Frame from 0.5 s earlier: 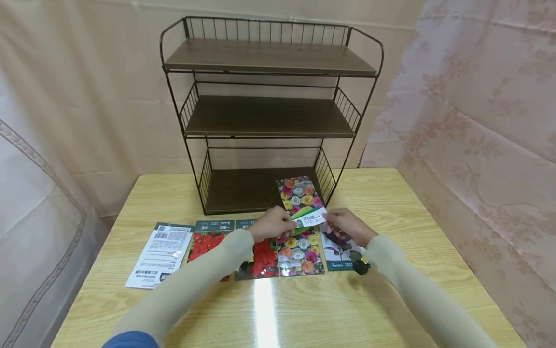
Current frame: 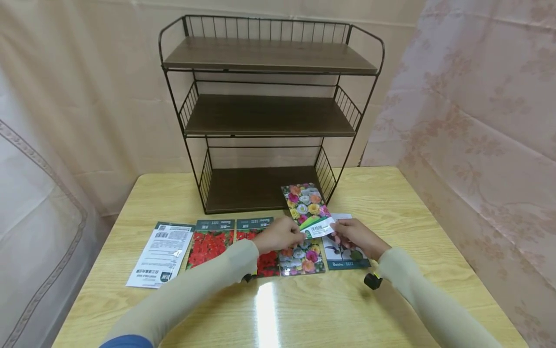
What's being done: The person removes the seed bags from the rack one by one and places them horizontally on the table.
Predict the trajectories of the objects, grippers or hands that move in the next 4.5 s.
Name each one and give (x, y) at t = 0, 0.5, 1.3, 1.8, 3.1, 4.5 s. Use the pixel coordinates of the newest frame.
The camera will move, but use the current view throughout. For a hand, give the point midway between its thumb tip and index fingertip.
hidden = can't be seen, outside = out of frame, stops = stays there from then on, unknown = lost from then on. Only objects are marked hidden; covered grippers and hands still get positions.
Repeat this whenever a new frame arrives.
mixed-color flower seed packet: (308, 209) (316, 218) (326, 227) (336, 230) (363, 228) (382, 229)
left hand: (302, 242) (309, 251) (320, 262) (327, 265) (350, 259) (371, 255)
right hand: (333, 230) (342, 240) (353, 250) (361, 256) (387, 253) (406, 251)

